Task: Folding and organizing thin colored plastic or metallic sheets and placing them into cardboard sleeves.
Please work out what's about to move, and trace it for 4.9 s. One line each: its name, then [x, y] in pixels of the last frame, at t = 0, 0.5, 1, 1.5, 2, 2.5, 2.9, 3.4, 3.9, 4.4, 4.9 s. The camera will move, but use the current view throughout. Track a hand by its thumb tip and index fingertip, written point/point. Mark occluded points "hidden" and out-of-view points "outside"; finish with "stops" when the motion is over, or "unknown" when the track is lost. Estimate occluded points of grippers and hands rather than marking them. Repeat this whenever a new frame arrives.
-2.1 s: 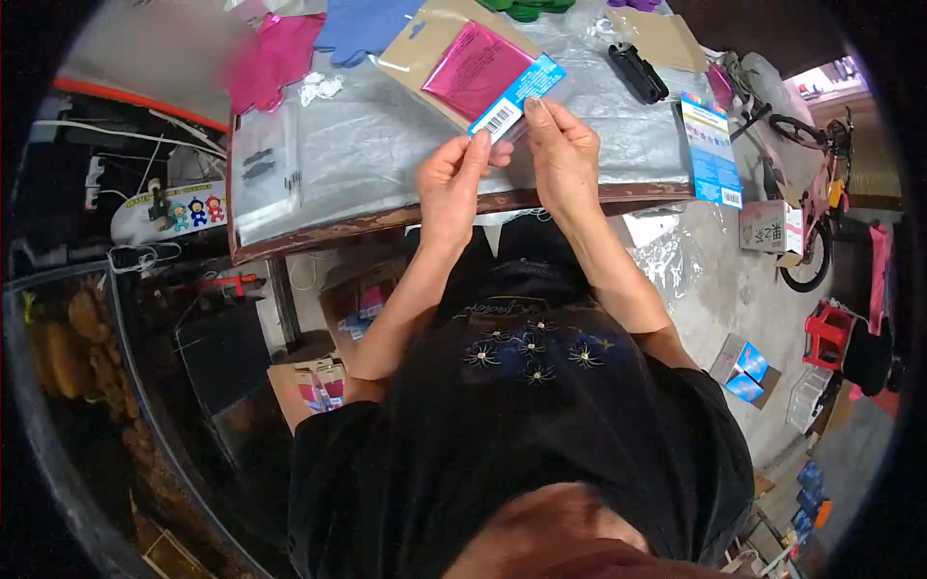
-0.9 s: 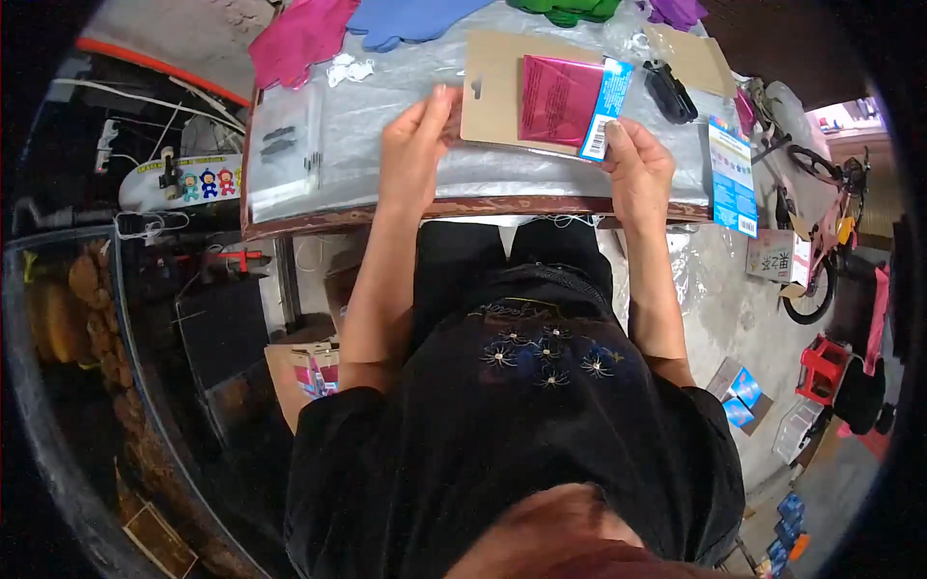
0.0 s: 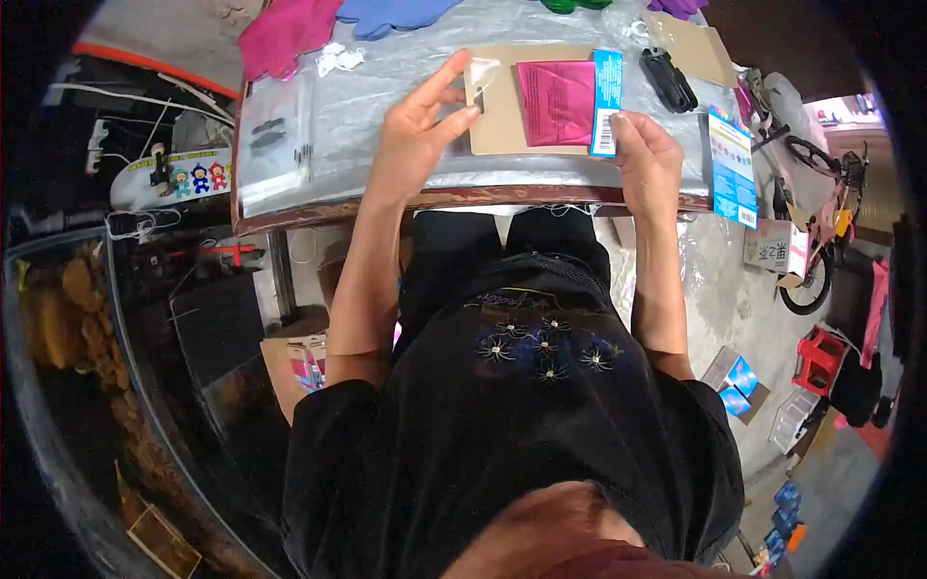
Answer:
left hand: [480, 118]/[463, 60] [488, 121]/[461, 61] [469, 104]/[475, 101] [486, 123]/[486, 114] [480, 115]/[481, 115] [478, 116]/[480, 112] [471, 118]/[474, 112] [473, 114]/[475, 111] [475, 119]/[464, 99] [480, 127]/[439, 90] [485, 125]/[467, 96]

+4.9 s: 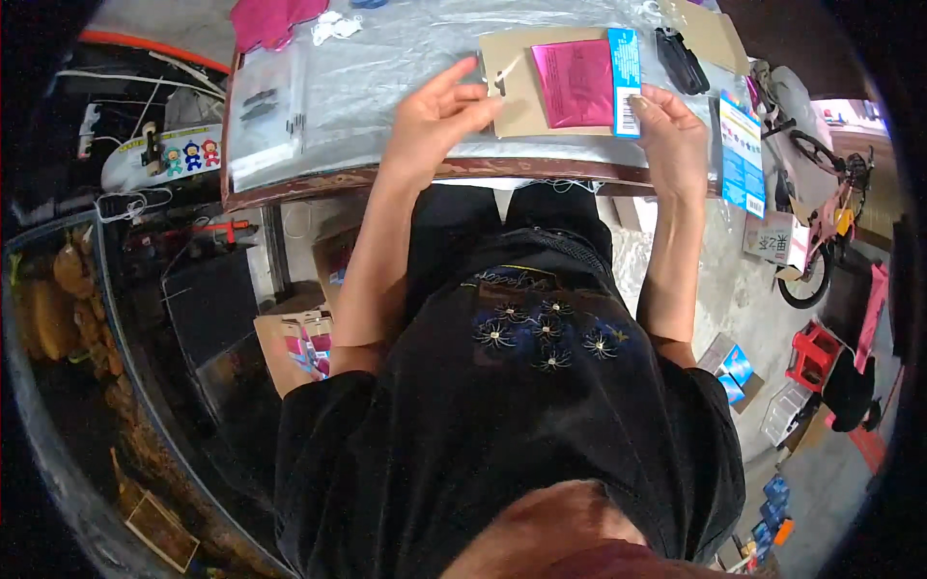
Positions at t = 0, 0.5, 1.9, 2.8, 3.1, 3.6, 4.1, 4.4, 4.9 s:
clear packet with cardboard card and pink foil sheet: [562, 83] [566, 101] [543, 100] [534, 87] [528, 75] [521, 57] [447, 78] [459, 75] [454, 80]
left hand: [490, 95]/[470, 66] [488, 57]/[510, 59] [478, 49]/[516, 49] [468, 22]/[509, 39] [474, 32]/[500, 44] [482, 16]/[493, 30] [486, 45]/[487, 40] [511, 73]/[495, 50] [512, 83]/[484, 72]
right hand: [635, 102]/[631, 89] [640, 89]/[633, 80] [596, 118]/[586, 111] [586, 90]/[575, 98] [575, 61]/[570, 78] [567, 44]/[563, 55] [693, 87]/[693, 79] [725, 83]/[721, 67] [717, 70]/[714, 61]

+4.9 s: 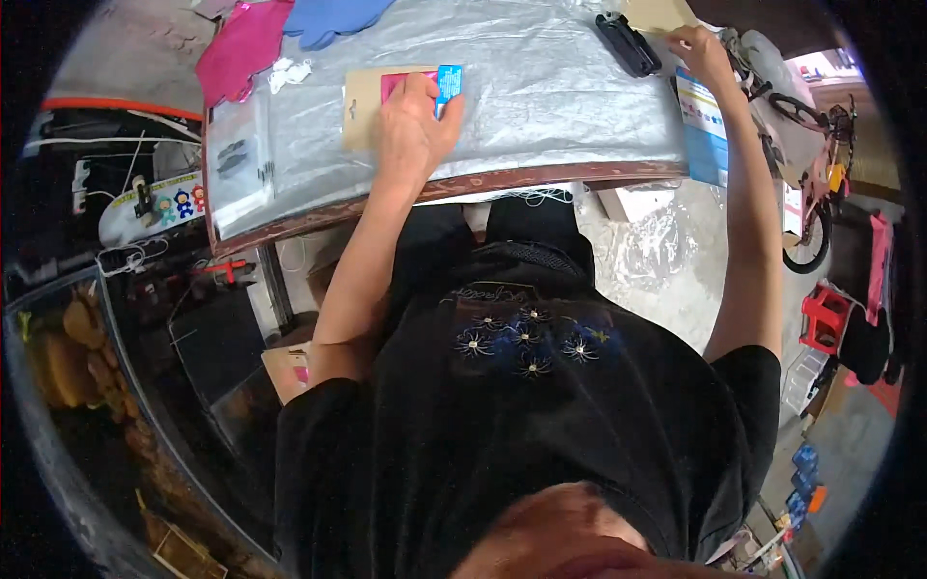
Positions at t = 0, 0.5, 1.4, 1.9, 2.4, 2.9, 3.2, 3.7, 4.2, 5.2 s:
left hand: [459, 99]/[431, 94] [451, 99]/[442, 100] [470, 102]/[457, 97] [462, 119]/[441, 77] [455, 123]/[438, 78] unknown
right hand: [673, 45]/[669, 36] [555, 73]/[546, 51] [489, 74]/[500, 68] [516, 80]/[520, 77] [585, 56]/[580, 48] [685, 53]/[679, 39] [683, 52]/[680, 42] [614, 77]/[607, 61] [546, 96]/[544, 87] [535, 77]/[528, 69]

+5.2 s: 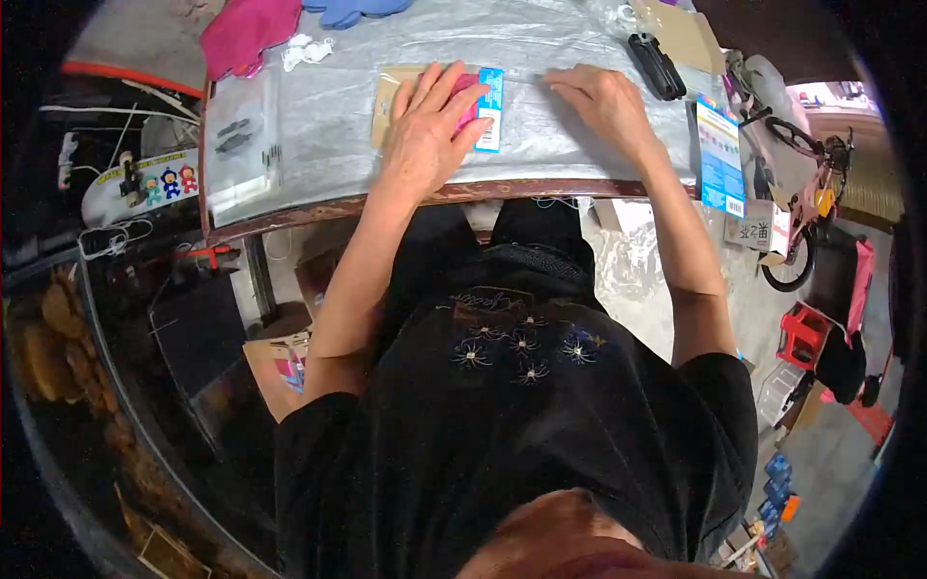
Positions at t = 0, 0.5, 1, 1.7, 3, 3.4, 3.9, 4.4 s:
clear packet with cardboard card and pink foil sheet: [437, 109] [438, 107] [435, 106] [492, 96] [509, 121] [512, 130] [520, 158] [506, 183]
left hand: [489, 125]/[484, 90] [485, 121]/[482, 88] [456, 75]/[459, 55] [452, 44]/[467, 39] [475, 48]/[486, 49] [489, 70]/[502, 64] [513, 91]/[523, 88] [528, 134]/[531, 130]
right hand: [564, 88]/[557, 78] [716, 79]/[712, 68] [669, 137]/[667, 119] [565, 99]/[544, 95] [563, 87]/[554, 95] [565, 70]/[557, 69] [545, 93]/[538, 73] [551, 119]/[545, 100]

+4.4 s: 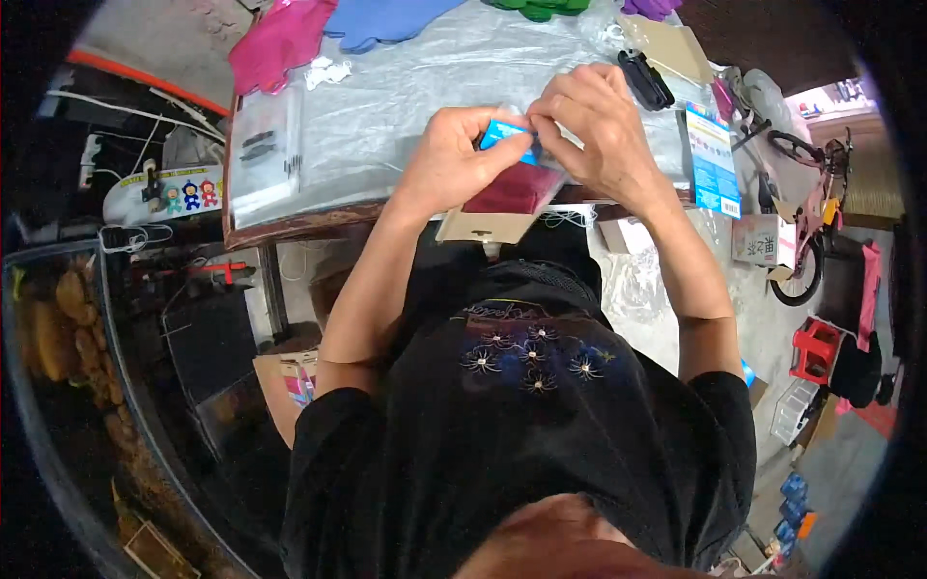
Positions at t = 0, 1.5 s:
right hand: [543, 125]/[536, 108] [547, 136]/[549, 131]

